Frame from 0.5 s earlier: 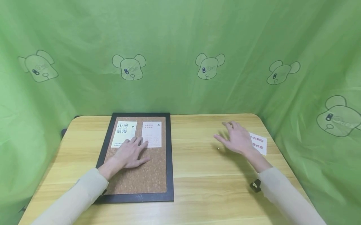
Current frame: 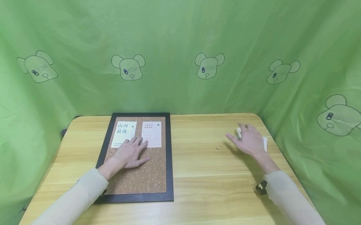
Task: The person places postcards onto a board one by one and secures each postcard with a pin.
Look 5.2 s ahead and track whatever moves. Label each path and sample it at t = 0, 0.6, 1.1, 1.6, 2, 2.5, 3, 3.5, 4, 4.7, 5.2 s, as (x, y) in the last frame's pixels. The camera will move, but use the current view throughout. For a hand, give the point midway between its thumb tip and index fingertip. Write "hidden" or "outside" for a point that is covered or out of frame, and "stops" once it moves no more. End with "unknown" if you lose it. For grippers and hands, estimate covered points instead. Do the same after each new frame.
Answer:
white postcard with large red Chinese text: (252, 141) (252, 141) (251, 141) (251, 141) (250, 141) (248, 141) (245, 140) stops
right hand: (241, 128) (251, 131) (254, 136) (253, 137) (249, 137) (246, 137) stops

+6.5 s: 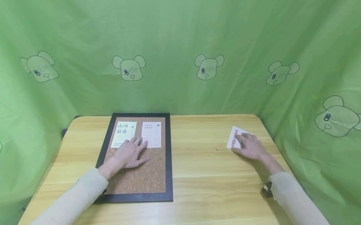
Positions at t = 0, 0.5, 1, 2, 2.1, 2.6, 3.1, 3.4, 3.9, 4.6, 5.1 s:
right hand: (241, 141) (240, 144) (240, 141) (245, 142) (245, 142) (246, 143) (247, 142) (247, 144) (249, 143) (250, 142) (252, 139)

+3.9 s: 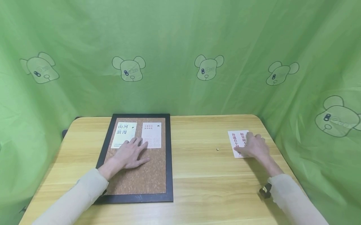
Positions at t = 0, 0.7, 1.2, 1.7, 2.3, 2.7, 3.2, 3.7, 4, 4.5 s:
white postcard with large red Chinese text: (241, 144) (241, 143) (241, 142) (241, 141) (240, 140) (240, 139) (239, 137) (236, 136) (233, 136) (228, 137)
right hand: (249, 143) (250, 142) (252, 139) (252, 136) (251, 130) (249, 128) (247, 126) (244, 125) (241, 125) (236, 126)

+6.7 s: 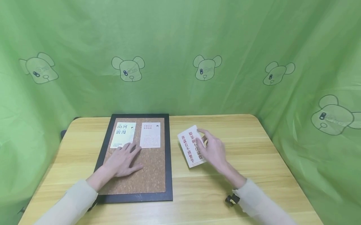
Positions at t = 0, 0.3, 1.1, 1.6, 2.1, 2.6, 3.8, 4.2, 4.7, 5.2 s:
white postcard with large red Chinese text: (193, 146) (188, 147) (176, 151) (169, 154) (164, 157) (164, 159) (161, 165) (160, 167) (157, 167) (153, 167)
right hand: (206, 134) (201, 135) (188, 138) (181, 140) (177, 143) (176, 146) (178, 160) (176, 161) (173, 163) (170, 165)

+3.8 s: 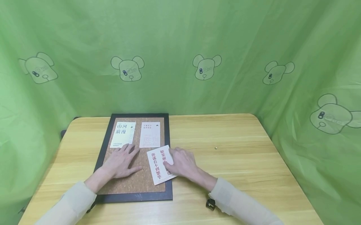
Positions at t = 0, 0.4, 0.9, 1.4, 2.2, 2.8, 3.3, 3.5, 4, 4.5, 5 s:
white postcard with large red Chinese text: (161, 164) (160, 166) (157, 166) (153, 167) (149, 167) stops
right hand: (177, 160) (176, 161) (172, 162) (170, 165) (167, 165) (166, 165) (166, 165) (166, 165) (167, 165) (183, 153) (198, 150)

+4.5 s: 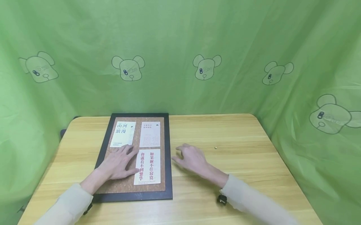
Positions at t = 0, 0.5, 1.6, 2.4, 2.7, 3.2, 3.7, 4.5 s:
small gold thumbtack: (215, 148) (215, 148) (215, 148) (215, 147) (215, 147) (215, 147) (215, 147) (211, 141)
right hand: (183, 153) (198, 150) (219, 147) (223, 147) (223, 147) (223, 147) (223, 146) (219, 142)

